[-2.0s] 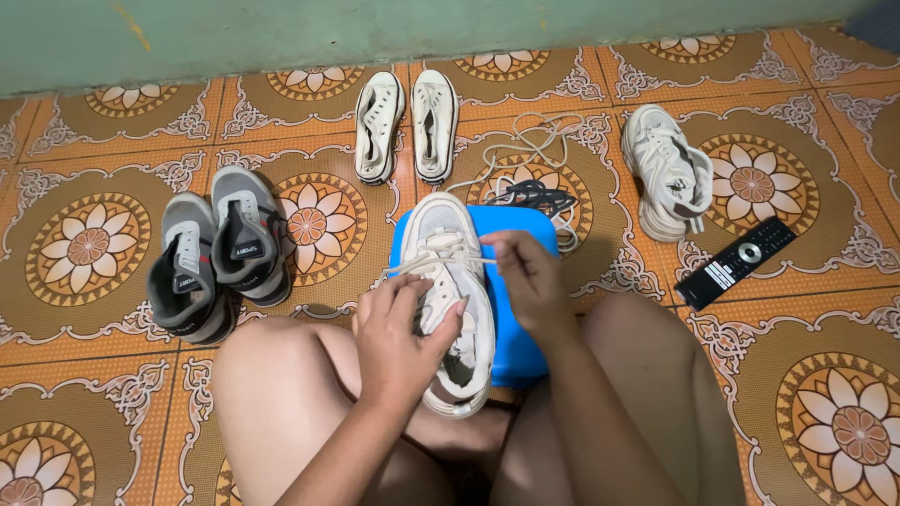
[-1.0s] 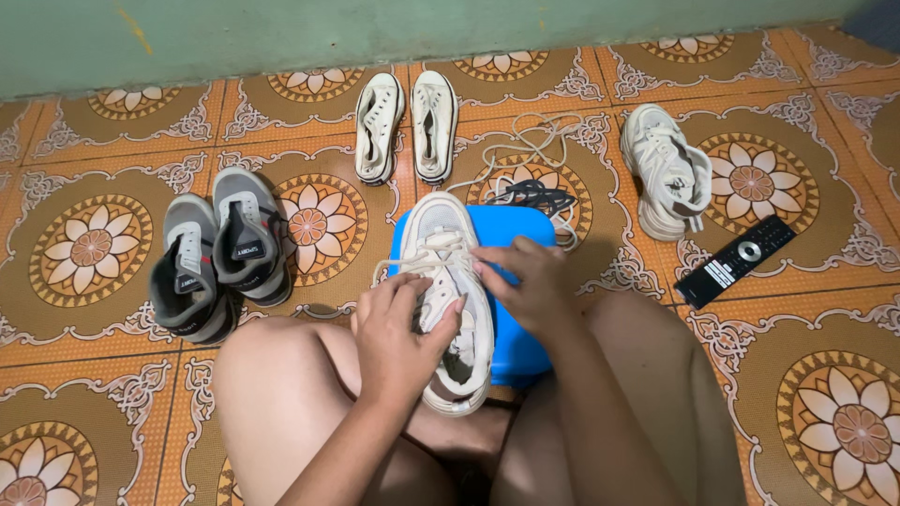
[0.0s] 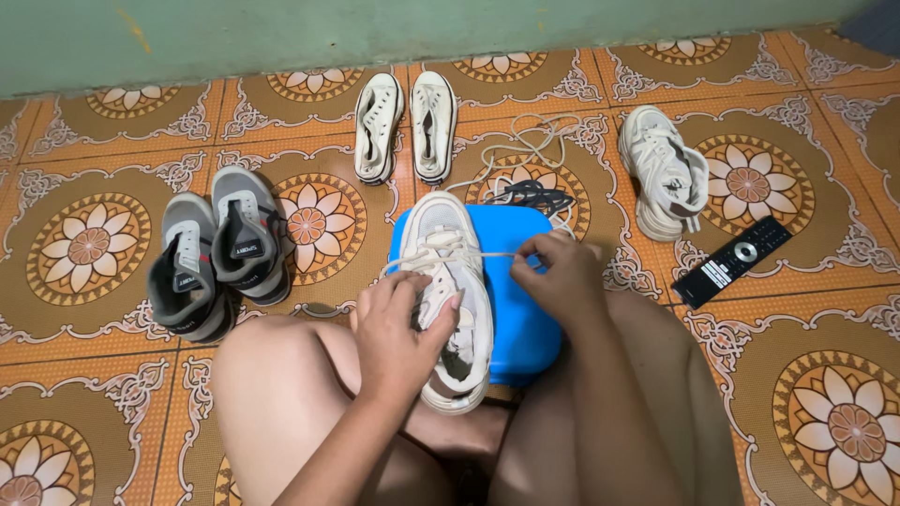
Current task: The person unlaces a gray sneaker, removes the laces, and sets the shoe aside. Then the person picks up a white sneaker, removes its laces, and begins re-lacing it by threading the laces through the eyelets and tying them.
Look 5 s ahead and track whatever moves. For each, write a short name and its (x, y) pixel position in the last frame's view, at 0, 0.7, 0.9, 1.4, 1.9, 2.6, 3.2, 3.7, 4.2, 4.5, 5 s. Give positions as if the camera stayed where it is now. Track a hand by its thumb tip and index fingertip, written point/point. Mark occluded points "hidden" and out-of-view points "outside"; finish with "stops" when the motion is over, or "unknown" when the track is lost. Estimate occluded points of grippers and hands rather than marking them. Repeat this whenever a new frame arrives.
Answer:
white shoelace: (484, 256) (473, 255) (481, 252) (463, 256) (477, 251) (478, 247) (476, 256) (498, 245) (490, 234) (487, 237) (485, 243)
left hand: (454, 305)/(426, 281) (454, 307)/(426, 282) (456, 305)/(428, 282) (451, 316)/(464, 281) (440, 331)/(457, 291) (443, 334)/(459, 293) (441, 332)/(458, 293) (443, 331)/(457, 291) (430, 317)/(419, 280) (407, 310)/(413, 283) (398, 308)/(406, 282)
right hand: (513, 260)/(522, 254) (492, 262)/(490, 257) (510, 255)/(513, 250) (474, 266)/(473, 258) (496, 251)/(500, 251) (492, 263)/(492, 231) (492, 258)/(495, 258) (534, 235)/(542, 236) (497, 260)/(505, 234) (463, 274)/(464, 263) (443, 281)/(442, 275)

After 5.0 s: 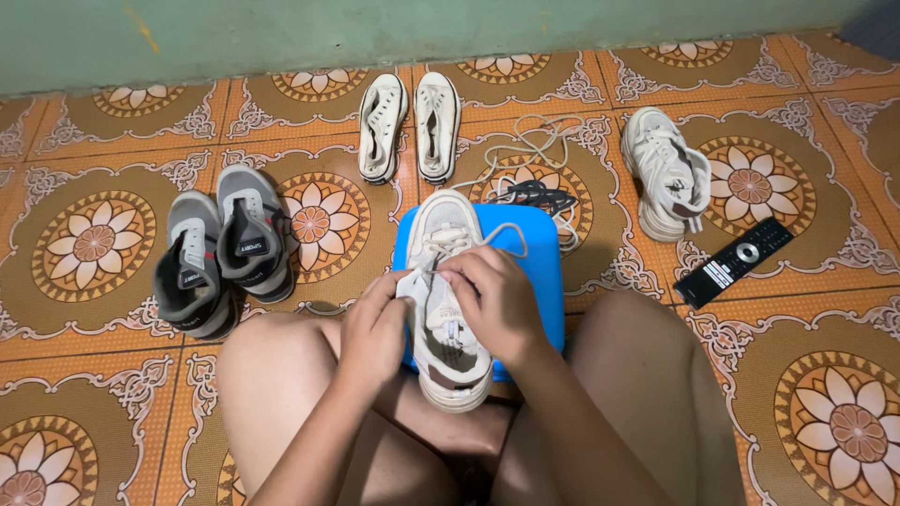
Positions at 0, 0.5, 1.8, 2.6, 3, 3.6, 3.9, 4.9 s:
white shoelace: (489, 238) (488, 241) (466, 255) (436, 267) (451, 258) (439, 262) stops
left hand: (402, 302)/(410, 277) (411, 292)/(419, 270) (410, 298)/(398, 297) (390, 302)/(381, 295) (430, 281)/(424, 274) (410, 284)/(397, 271) (432, 280)/(428, 270) (427, 285)/(424, 274)
right hand: (447, 274)/(447, 269) (445, 276)/(451, 265) (479, 306)/(477, 284) stops

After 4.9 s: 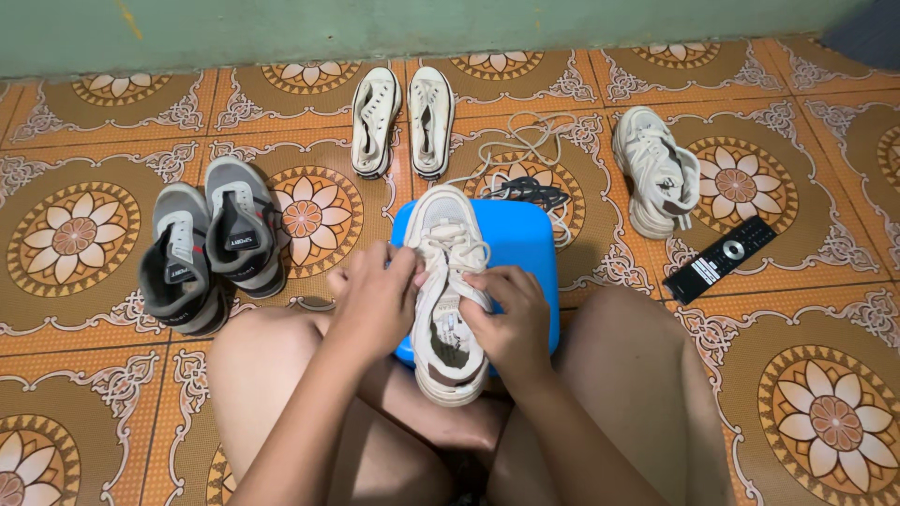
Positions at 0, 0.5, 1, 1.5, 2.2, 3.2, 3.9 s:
white sneaker: (447, 294) (448, 294) (447, 294) (446, 294) (432, 307) (428, 302) (450, 300)
white shoelace: (436, 253) (423, 255) (416, 260) (413, 261) (296, 264) (246, 238) (437, 221)
left hand: (420, 279)/(417, 268) (412, 276)/(403, 261) (393, 289)/(398, 280) (399, 288)/(391, 287) (211, 273)/(219, 263) (17, 221)/(17, 211) (439, 216)/(438, 181)
right hand: (470, 298)/(470, 279) (472, 299)/(471, 278) (472, 300)/(472, 279) (470, 298)/(470, 277) (347, 279)/(347, 249) (429, 254)/(425, 230) (462, 296)/(476, 261)

